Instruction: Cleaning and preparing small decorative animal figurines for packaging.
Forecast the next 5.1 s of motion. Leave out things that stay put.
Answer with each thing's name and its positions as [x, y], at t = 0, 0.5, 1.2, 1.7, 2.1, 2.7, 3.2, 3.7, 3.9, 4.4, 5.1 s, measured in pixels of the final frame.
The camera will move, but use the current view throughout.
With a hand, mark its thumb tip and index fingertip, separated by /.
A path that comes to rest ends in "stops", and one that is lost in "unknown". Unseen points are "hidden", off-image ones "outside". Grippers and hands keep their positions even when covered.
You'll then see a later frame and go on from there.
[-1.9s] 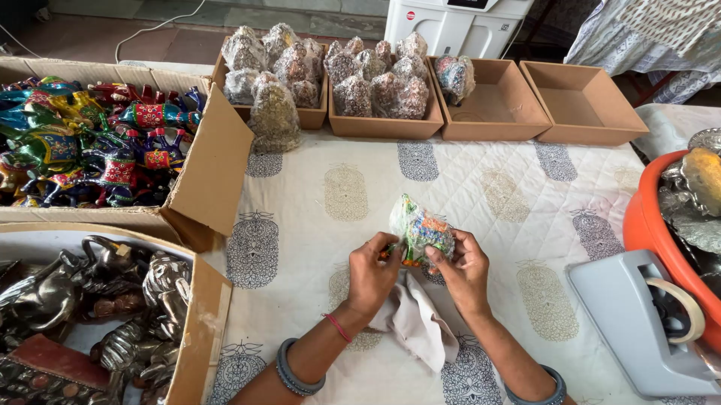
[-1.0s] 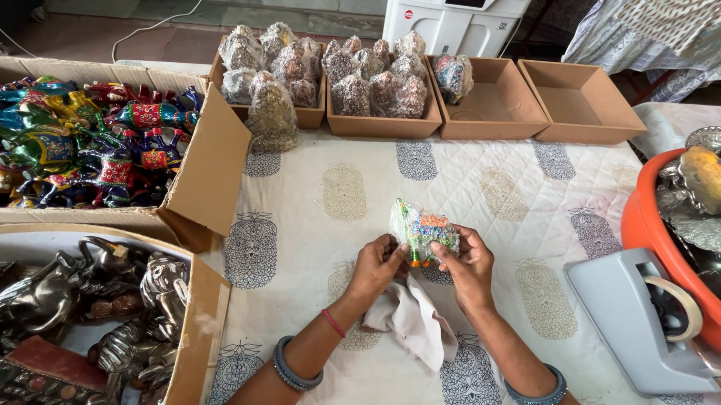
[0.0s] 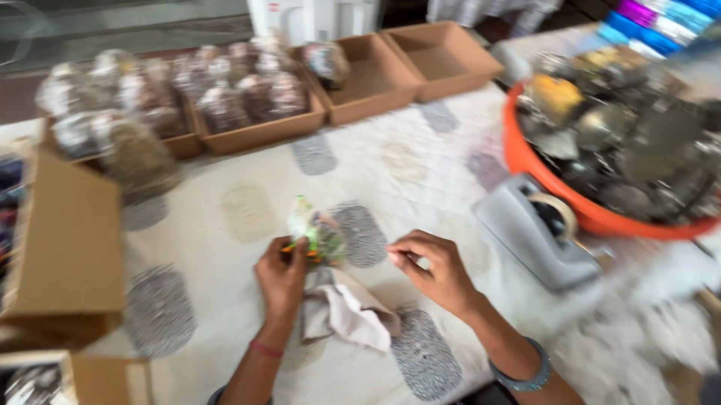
piece of clear tape: hidden hidden [595, 251] [619, 284] [508, 268] [320, 240] [300, 228] [308, 223] [309, 226] [311, 232] hidden
left hand: [304, 240]/[300, 242] [305, 239]/[295, 240] [302, 241]/[294, 241] [303, 238]/[296, 239] [307, 242]/[302, 240] [312, 243]/[302, 241] [311, 248]/[302, 240] [311, 250]/[304, 245] [312, 250]/[304, 244] [314, 252]/[305, 239] [308, 252]/[299, 233]
right hand: [393, 258]/[390, 248] [632, 252]/[634, 239] [599, 252]/[601, 247] [628, 286]/[622, 283] [617, 285]/[621, 290] [324, 243]/[328, 240] [303, 224]/[303, 231] [308, 225]/[301, 217] [310, 228]/[302, 222] [314, 231]/[314, 227] [318, 236]/[312, 227]

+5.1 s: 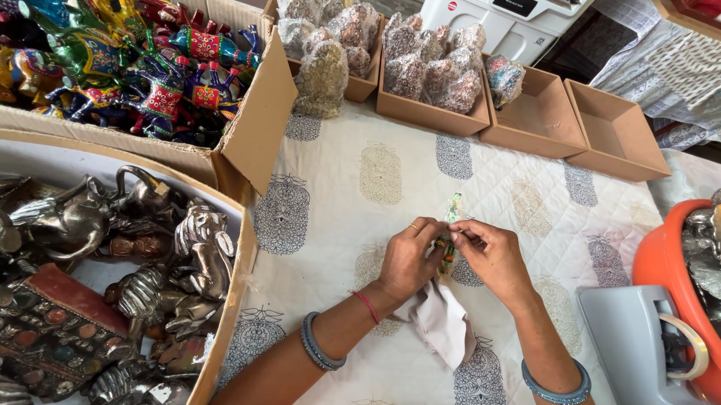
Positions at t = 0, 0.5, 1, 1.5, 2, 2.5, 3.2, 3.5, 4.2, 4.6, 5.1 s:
plastic-wrapped green and orange animal figurine: [449, 234] [460, 232] [474, 229] [486, 240] [501, 227] [523, 238] [523, 228] [520, 222] [579, 77] [541, 80] [539, 71]
left hand: [441, 247]/[445, 227] [442, 246]/[446, 229] [448, 244]/[445, 231] [440, 237]/[441, 226] [429, 228]/[430, 208] [452, 247]/[438, 205] [455, 254]/[458, 229] [451, 255]/[465, 229] [435, 252]/[441, 240] [436, 253]/[439, 246] [432, 251]/[438, 248]
right hand: [455, 238]/[451, 227] [461, 246]/[465, 239] [460, 243]/[465, 242] [476, 233]/[479, 223] [470, 243]/[474, 224] [471, 247]/[489, 219] [477, 245]/[486, 213] [474, 238]/[490, 210] [554, 90]/[572, 85] [522, 98]/[533, 101] [510, 92]/[528, 83]

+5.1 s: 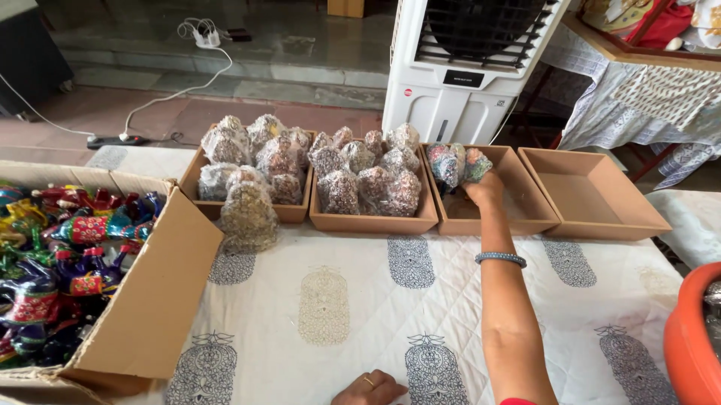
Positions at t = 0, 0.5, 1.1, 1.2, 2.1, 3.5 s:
plastic-wrapped green and orange animal figurine: [477, 165] [467, 160] [468, 167] [468, 167] [479, 170] [476, 194]
left hand: [393, 398]/[400, 393] [400, 404]/[402, 392] [399, 404]/[402, 392] outside/[403, 395] [399, 404]/[402, 393] [375, 378]/[376, 357]
right hand: [461, 182]/[477, 168] [465, 190]/[455, 149] [462, 175]/[459, 158] [467, 174]/[464, 161] [471, 185]/[478, 182] [396, 361]/[393, 339]

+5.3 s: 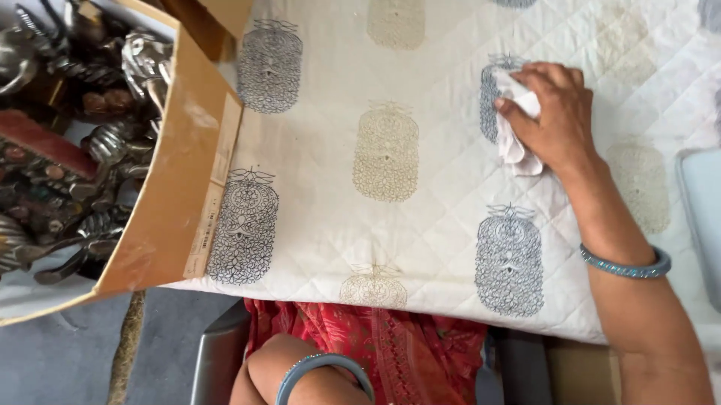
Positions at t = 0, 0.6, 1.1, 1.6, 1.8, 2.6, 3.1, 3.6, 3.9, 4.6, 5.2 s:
white wiping cloth: [519, 124] [574, 133] [525, 79] [526, 88] [499, 91] [490, 92] [493, 102] [511, 107] [562, 81] [576, 68] [515, 61]
green elephant figurine with blue saddle: hidden hidden hidden hidden hidden outside outside outside outside [534, 47] [502, 41]
right hand: [500, 105]/[518, 82] [542, 75]/[548, 78] [508, 69]/[531, 46] [520, 83]/[526, 66] [501, 93]/[503, 75] [495, 102]/[488, 76] [503, 105]/[499, 80] [521, 98]/[525, 66] [580, 66]/[596, 36] [589, 54]/[619, 10] [513, 98]/[510, 59]

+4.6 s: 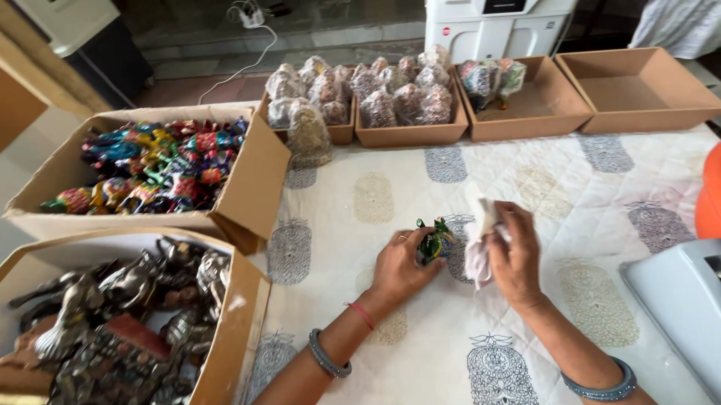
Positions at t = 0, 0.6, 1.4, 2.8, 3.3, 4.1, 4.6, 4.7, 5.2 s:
white wiping cloth: [481, 240] [446, 239] [451, 249] [433, 252] [446, 237] [442, 240] [471, 239] [449, 232] [465, 265]
green elephant figurine with blue saddle: [433, 242] [415, 240] [417, 239] [431, 259] [439, 258] [431, 263] [428, 241] stops
left hand: [442, 263]/[429, 231] [440, 268]/[431, 234] [433, 271]/[418, 231] [444, 282]/[436, 236] [460, 290]/[438, 247] [451, 287]/[438, 245] [432, 275]/[429, 239] [436, 275]/[431, 239] [445, 275]/[428, 237]
right hand: [486, 230]/[489, 206] [455, 262]/[441, 239] [458, 259]/[446, 248] [451, 270]/[436, 258] [456, 250]/[447, 232] [448, 261]/[438, 247] [480, 248]/[471, 231] [463, 254]/[453, 223] [473, 262]/[466, 253]

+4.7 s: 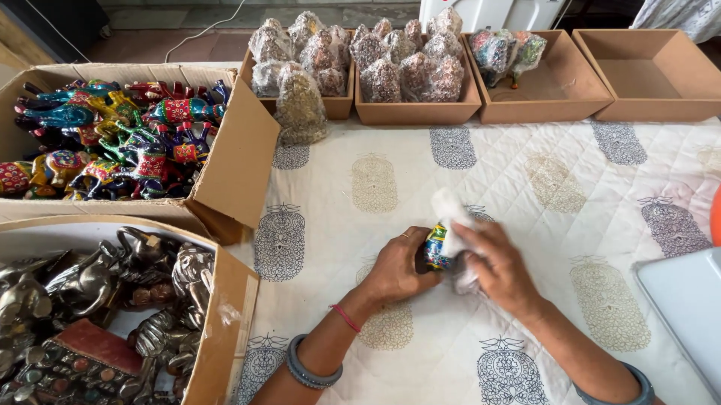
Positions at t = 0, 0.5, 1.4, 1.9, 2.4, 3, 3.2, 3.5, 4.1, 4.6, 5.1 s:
white wiping cloth: [455, 231] [469, 264] [453, 242] [498, 254] [473, 265] [440, 246] [438, 252] [448, 243] [486, 243] [444, 253] [465, 268]
green elephant figurine with blue saddle: [437, 247] [438, 242] [446, 275] [465, 262] [449, 245] [442, 259] [440, 263] [437, 270] [449, 245] [441, 237] [437, 243]
left hand: [439, 278]/[432, 236] [450, 279]/[429, 234] [446, 290]/[447, 253] [451, 293]/[459, 242] [457, 284]/[441, 229] [446, 283]/[437, 243] [443, 281]/[436, 249] [441, 285]/[444, 255] [439, 273]/[446, 231] [433, 268]/[437, 223] [439, 268]/[437, 225]
right hand: [470, 255]/[461, 221] [477, 262]/[470, 251] [460, 266]/[448, 247] [502, 226]/[497, 246] [456, 253]/[468, 250] [445, 278]/[435, 252] [445, 280]/[431, 266] [441, 273]/[442, 235] [483, 236]/[479, 221] [455, 274]/[441, 262] [465, 269]/[462, 264]

